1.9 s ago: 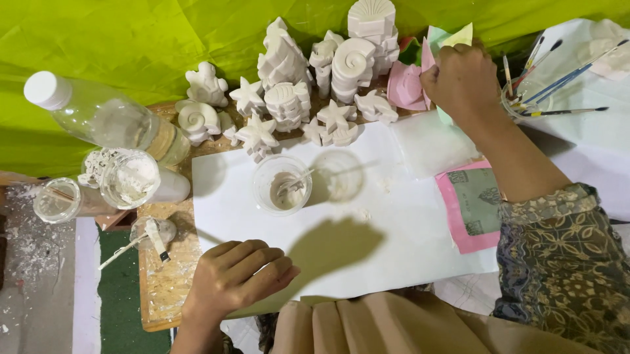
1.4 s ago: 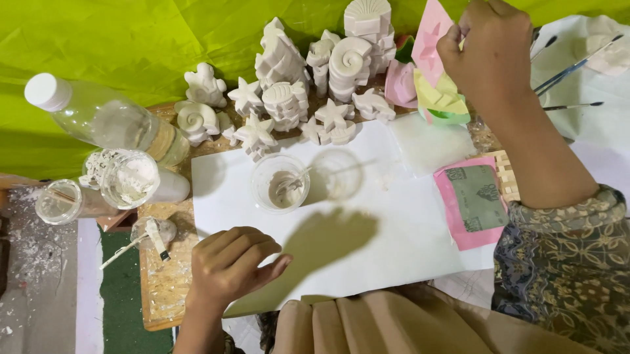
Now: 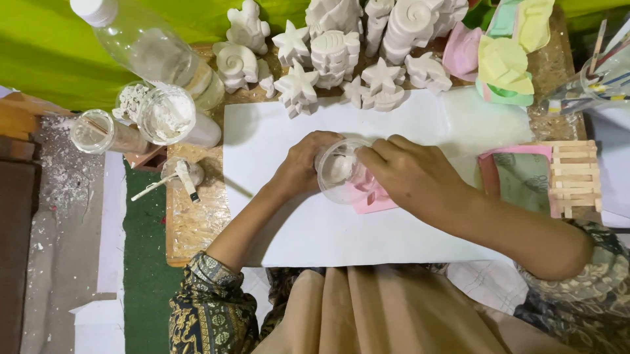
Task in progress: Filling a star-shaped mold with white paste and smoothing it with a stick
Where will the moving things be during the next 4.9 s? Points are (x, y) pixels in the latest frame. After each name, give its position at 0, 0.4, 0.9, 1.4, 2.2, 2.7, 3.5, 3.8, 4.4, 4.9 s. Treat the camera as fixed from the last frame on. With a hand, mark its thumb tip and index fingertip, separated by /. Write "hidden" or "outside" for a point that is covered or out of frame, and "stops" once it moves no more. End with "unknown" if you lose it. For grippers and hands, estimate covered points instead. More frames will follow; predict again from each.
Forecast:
clear plastic cup of white paste: (345, 170) (331, 168) (338, 174) (344, 176) (367, 163) (372, 161) (347, 141) (307, 126) (327, 137) (326, 140)
clear plastic spoon: (351, 157) (340, 170) (347, 170) (361, 177) (377, 165) (388, 176) (410, 175) (417, 190) (406, 204) (402, 202)
left hand: (346, 172)/(338, 142) (337, 159)/(323, 125) (344, 156)/(335, 134) (349, 145)/(341, 127) (346, 124)/(345, 116) (352, 134)/(343, 126) (350, 144)/(324, 122) (338, 163)/(319, 128) (347, 184)/(344, 153) (342, 185)/(340, 146)
right hand: (375, 164)/(374, 160) (362, 178)/(363, 170) (377, 172)/(360, 159) (395, 183)/(370, 170) (392, 163)/(377, 172) (408, 180)/(393, 179) (451, 189)/(434, 180) (447, 204)/(434, 196) (427, 223)/(417, 211) (416, 219)/(407, 209)

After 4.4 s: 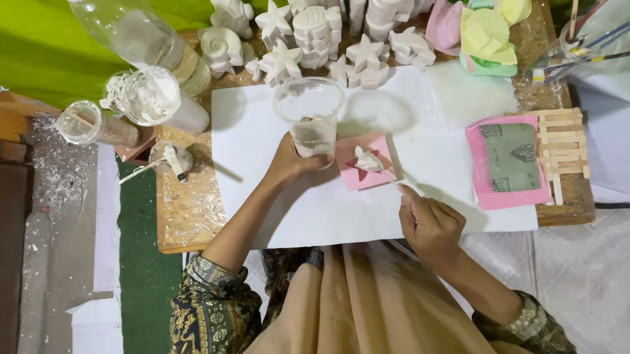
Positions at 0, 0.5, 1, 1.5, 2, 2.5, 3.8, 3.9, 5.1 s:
clear plastic spoon: (388, 174) (385, 173) (383, 171) (384, 165) (378, 158) (373, 150) (370, 154) (376, 148) (374, 145)
left hand: (333, 164)/(329, 133) (329, 165)/(325, 127) (329, 158)/(330, 126) (328, 157)/(329, 124) (330, 158)/(330, 123) (331, 163)/(328, 129) (330, 159)/(329, 124) stops
right hand: (412, 196)/(402, 185) (402, 193)/(393, 184) (407, 193)/(398, 182) (413, 183)/(406, 176) (402, 163)/(417, 179) (386, 145)/(381, 144) (390, 151)/(387, 158) (403, 146)/(399, 154) (397, 139)/(394, 146)

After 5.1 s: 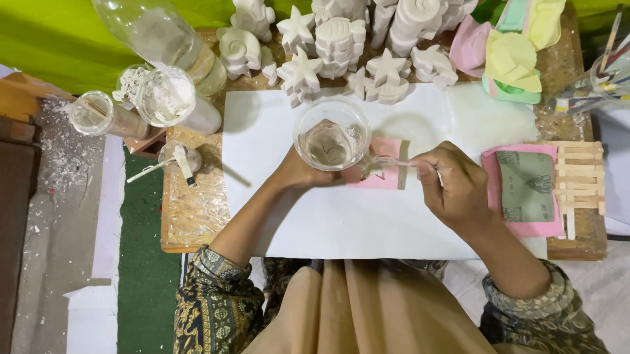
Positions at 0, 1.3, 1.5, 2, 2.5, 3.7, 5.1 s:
clear plastic cup of white paste: (332, 136) (324, 130) (324, 129) (324, 153) (355, 146) (347, 161) (348, 147)
clear plastic spoon: (396, 163) (391, 156) (389, 154) (449, 146) (356, 157) (349, 155) (361, 143)
left hand: (346, 176)/(347, 132) (361, 167)/(360, 127) (343, 166)/(342, 124) (339, 167)/(331, 130) (354, 159)/(335, 120) (346, 135)/(336, 112) (343, 113)/(330, 103)
right hand: (421, 160)/(415, 166) (404, 152)/(403, 159) (394, 154)/(396, 156) (515, 151)/(495, 151) (368, 171)/(367, 162) (373, 157)/(382, 181) (390, 147)/(381, 144)

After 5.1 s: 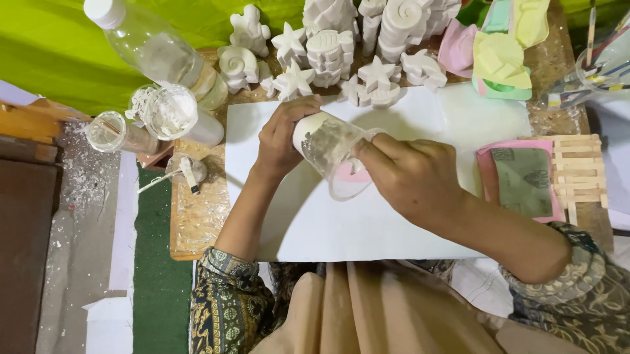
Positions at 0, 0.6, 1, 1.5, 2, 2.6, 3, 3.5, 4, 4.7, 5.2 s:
clear plastic cup of white paste: (336, 150) (330, 147) (328, 141) (343, 130) (349, 130) (307, 121) (291, 127) (319, 121) stops
clear plastic spoon: (345, 146) (340, 144) (347, 145) (367, 146) (386, 149) (388, 158) (383, 161) (382, 158) (375, 166) (380, 159) (383, 153)
left hand: (329, 119)/(316, 110) (318, 113)/(307, 106) (304, 104)/(301, 99) (315, 94)/(318, 90) (322, 98)/(326, 95) (286, 96)/(273, 95) (325, 155)/(303, 132) (329, 155)/(316, 127) (328, 153)/(316, 124) (320, 150)/(309, 123) (330, 148)/(317, 122)
right hand: (372, 148)/(364, 145) (368, 150)/(359, 145) (379, 143)/(371, 153) (381, 145)/(373, 151) (419, 153)/(405, 147) (420, 167)/(413, 164) (405, 165)/(401, 166) (402, 166)/(394, 162) (387, 172)/(381, 170) (395, 159)/(391, 163) (402, 147)/(398, 156)

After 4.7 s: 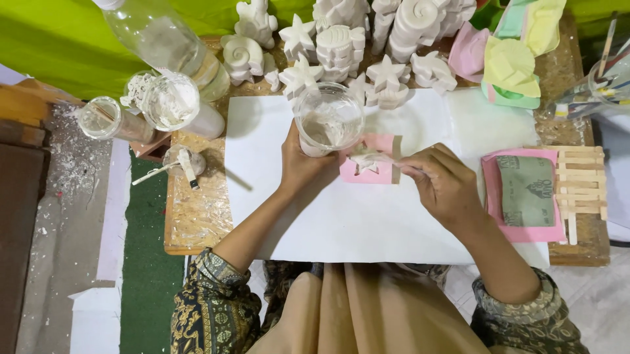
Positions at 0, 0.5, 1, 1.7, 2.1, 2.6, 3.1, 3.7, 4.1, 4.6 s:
clear plastic spoon: (389, 161) (391, 154) (394, 154) (390, 150) (386, 152) (379, 161) (386, 155) (386, 155) (381, 149) (380, 144)
right hand: (405, 163)/(400, 166) (412, 150)/(406, 158) (423, 152)/(416, 159) (414, 146)/(409, 154) (401, 149)/(395, 154) (377, 160)/(374, 161) (401, 151)/(396, 154) (399, 150)/(398, 154) (390, 151)/(391, 155) (388, 136)/(391, 144)

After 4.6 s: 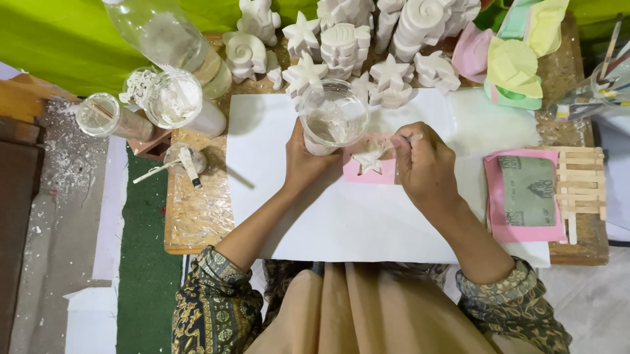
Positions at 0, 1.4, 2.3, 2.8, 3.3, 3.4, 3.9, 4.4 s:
clear plastic spoon: (389, 145) (385, 154) (389, 172) (391, 173) (398, 162) (391, 166) (388, 173) (387, 175)
right hand: (397, 137)/(399, 145) (385, 152)/(392, 157) (397, 181)/(394, 180) (408, 177)/(400, 178) (422, 168)/(411, 168) (403, 172)/(399, 173) (389, 183)/(397, 187) (393, 184)/(396, 187)

